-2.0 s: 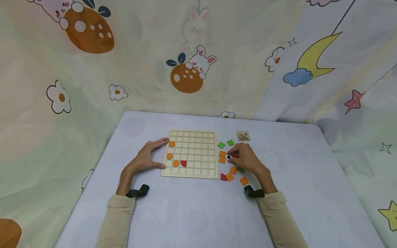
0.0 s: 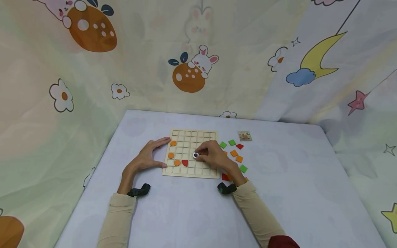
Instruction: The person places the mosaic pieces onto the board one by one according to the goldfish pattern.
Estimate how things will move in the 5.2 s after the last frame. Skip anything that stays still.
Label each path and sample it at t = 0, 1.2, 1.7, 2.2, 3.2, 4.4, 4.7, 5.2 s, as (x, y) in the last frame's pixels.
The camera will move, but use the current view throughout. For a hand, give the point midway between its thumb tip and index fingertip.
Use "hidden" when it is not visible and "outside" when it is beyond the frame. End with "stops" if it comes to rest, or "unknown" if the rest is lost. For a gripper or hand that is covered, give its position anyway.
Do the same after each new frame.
white round eye piece with black dot: (195, 155) (185, 156) stops
orange square tile: (234, 154) (234, 154) (234, 154) (234, 154) (234, 154) (227, 150) (219, 151) (209, 151)
right hand: (196, 157) (187, 157) (190, 156) (212, 153) (235, 154) (228, 151) (221, 153) (210, 153)

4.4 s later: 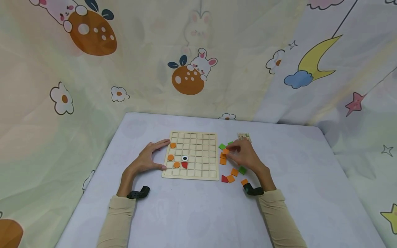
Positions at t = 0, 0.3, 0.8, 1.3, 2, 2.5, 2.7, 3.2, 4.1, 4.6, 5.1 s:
orange square tile: (226, 152) (219, 153) (208, 153) (197, 153) (188, 151) stops
right hand: (228, 153) (220, 154) (210, 155) (198, 154) (189, 152) (188, 152) (188, 153) (186, 153) (199, 146) (215, 145) (230, 147)

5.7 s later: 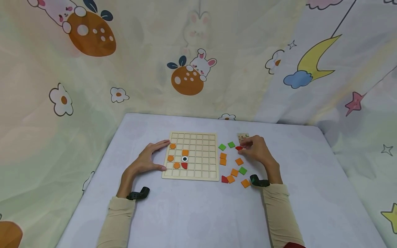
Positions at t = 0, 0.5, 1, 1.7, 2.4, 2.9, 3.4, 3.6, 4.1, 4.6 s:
red quarter-circle tile: (239, 148) (239, 148) (237, 145) (218, 145) (197, 146) (189, 146) (186, 147) stops
right hand: (241, 149) (242, 150) (240, 147) (220, 147) (199, 148) (190, 147) stops

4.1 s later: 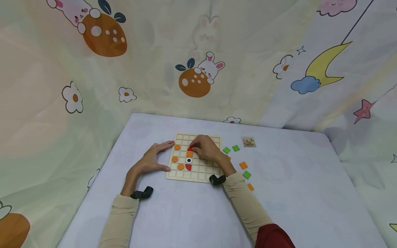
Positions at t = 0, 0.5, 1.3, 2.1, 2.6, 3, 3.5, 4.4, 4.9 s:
right hand: (192, 148) (192, 148) (219, 149) (234, 152) (232, 159) (230, 159) (231, 158) (232, 158) (227, 161)

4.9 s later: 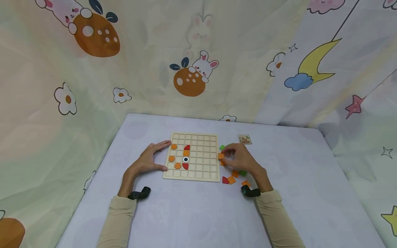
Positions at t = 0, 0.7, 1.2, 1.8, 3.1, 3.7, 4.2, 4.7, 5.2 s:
orange square tile: (221, 156) (211, 160) (201, 164) (193, 167) stops
right hand: (223, 159) (214, 163) (203, 166) (196, 169) (194, 169) (209, 164) (223, 163) (226, 165) (226, 164)

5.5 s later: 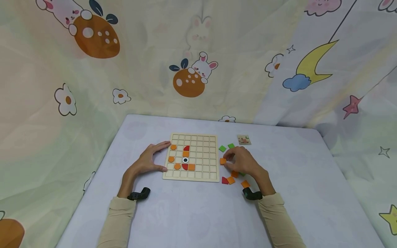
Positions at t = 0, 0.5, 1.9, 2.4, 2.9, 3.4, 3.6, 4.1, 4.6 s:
orange square tile: (223, 161) (220, 160) (200, 160) (196, 160) (194, 160) stops
right hand: (226, 163) (222, 162) (203, 162) (198, 162) stops

